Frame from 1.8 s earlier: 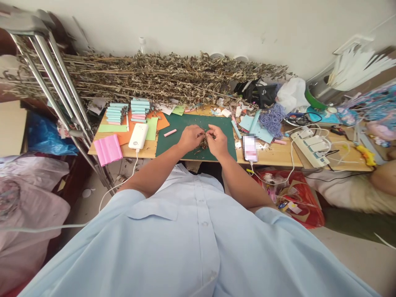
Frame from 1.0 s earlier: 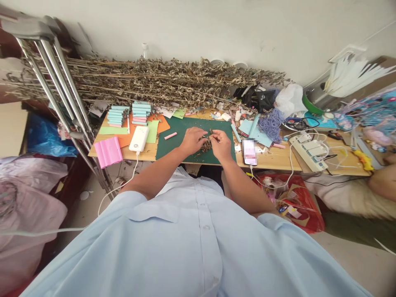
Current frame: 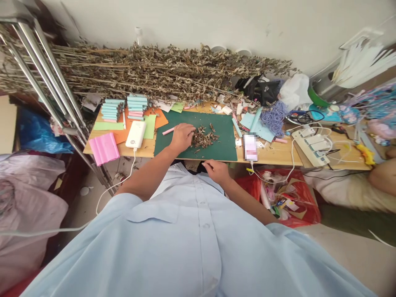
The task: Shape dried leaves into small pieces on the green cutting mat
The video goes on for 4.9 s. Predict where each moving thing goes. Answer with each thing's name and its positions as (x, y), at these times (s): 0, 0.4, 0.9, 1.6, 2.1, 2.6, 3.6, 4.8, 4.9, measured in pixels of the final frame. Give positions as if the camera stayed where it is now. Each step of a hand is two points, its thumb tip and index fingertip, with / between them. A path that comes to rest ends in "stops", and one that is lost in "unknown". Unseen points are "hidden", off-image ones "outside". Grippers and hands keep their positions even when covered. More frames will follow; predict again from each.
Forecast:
left hand: (193, 134)/(197, 131) (197, 149)/(201, 146) (196, 149)/(200, 144) (201, 143)/(203, 137) (201, 132)/(203, 132) (199, 133)/(201, 133) (205, 134)/(206, 134) (196, 134)/(200, 133) (197, 137)/(201, 137)
right hand: (205, 163)/(204, 163) (213, 138)/(213, 135) (213, 135)/(211, 129) (214, 130)/(213, 129) (211, 132)/(212, 130) (211, 137)/(207, 131) (209, 128)/(210, 125) (217, 145)/(214, 140) (217, 145)/(213, 139)

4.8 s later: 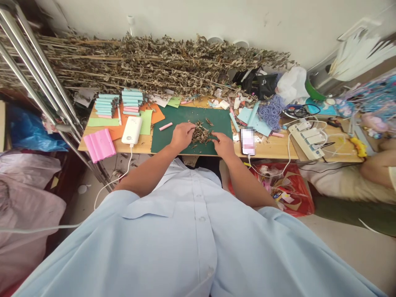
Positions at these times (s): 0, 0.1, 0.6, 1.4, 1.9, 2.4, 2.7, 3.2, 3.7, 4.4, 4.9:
left hand: (192, 129)/(197, 128) (194, 132)/(198, 132) (194, 142)/(197, 137) (192, 142)/(195, 138) (189, 136)/(192, 131) (199, 146)/(195, 125) (196, 139)/(193, 122) (191, 143)/(191, 124) (193, 139)/(195, 121) (192, 140)/(192, 124) (190, 135)/(191, 132)
right hand: (214, 140)/(211, 135) (215, 140)/(210, 134) (212, 135)/(209, 132) (206, 135)/(204, 130) (211, 129)/(210, 126) (207, 136)/(207, 131) (212, 126)/(213, 122) (211, 126)/(208, 122) (209, 134)/(206, 128) (201, 126)/(200, 127) (208, 128)/(205, 127)

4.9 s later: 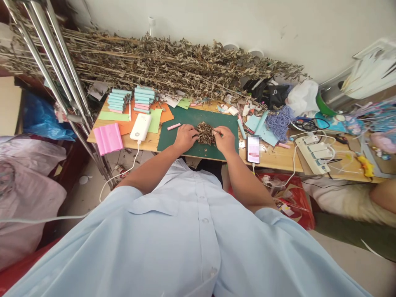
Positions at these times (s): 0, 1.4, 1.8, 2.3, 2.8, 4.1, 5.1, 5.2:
left hand: (197, 137)/(198, 135) (200, 133)/(203, 131) (199, 136)/(202, 133) (206, 146)/(206, 143) (206, 154)/(207, 155) (197, 142)/(201, 140) (198, 143)/(203, 136) (198, 142)/(203, 136)
right hand: (215, 132)/(213, 131) (211, 134)/(214, 130) (214, 142)/(216, 138) (210, 147)/(212, 143) (213, 153)/(214, 149) (212, 161)/(209, 159) (211, 140)/(210, 141) (212, 139)/(211, 140)

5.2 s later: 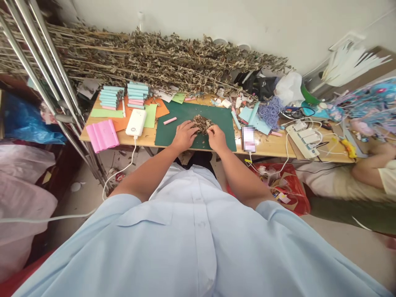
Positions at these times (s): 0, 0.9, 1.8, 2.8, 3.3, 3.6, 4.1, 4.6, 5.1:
left hand: (195, 135)/(199, 129) (203, 134)/(204, 130) (199, 134)/(199, 138) (201, 138)/(202, 138) (206, 132)/(205, 135) (205, 133)/(205, 136) (203, 130)/(204, 133) (204, 133)/(204, 135) (206, 133)/(204, 135)

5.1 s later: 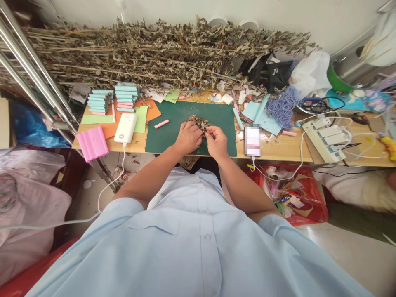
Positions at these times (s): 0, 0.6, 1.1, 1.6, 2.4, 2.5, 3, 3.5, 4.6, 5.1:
left hand: (201, 136)/(200, 138) (205, 135)/(205, 130) (203, 134)/(202, 135) (193, 133)/(195, 130) (191, 140)/(193, 138) (191, 140)/(193, 138) (190, 139)/(193, 138) (190, 140)/(193, 138) (194, 138)/(198, 132) (187, 135)/(191, 132)
right hand: (206, 133)/(206, 129) (207, 131)/(209, 127) (215, 128)/(217, 127) (198, 165)/(195, 164) (211, 131)/(206, 129) (213, 131)/(208, 128) (215, 133)/(211, 128) (217, 133)/(215, 129) (211, 134)/(208, 130) (215, 136)/(212, 133)

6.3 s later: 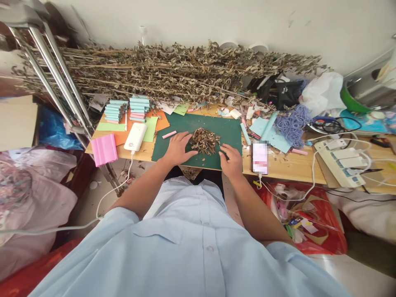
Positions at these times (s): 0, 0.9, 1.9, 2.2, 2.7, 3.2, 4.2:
left hand: (196, 152)/(193, 136) (209, 156)/(206, 129) (215, 145)/(210, 143) (214, 140)/(205, 142) (204, 126)/(202, 132) (203, 132)/(203, 133) (211, 160)/(210, 141)
right hand: (221, 152)/(219, 147) (214, 153)/(209, 148) (224, 150)/(221, 146) (224, 150)/(220, 146) (215, 147)/(216, 139) (211, 151)/(207, 145) (217, 153)/(211, 149)

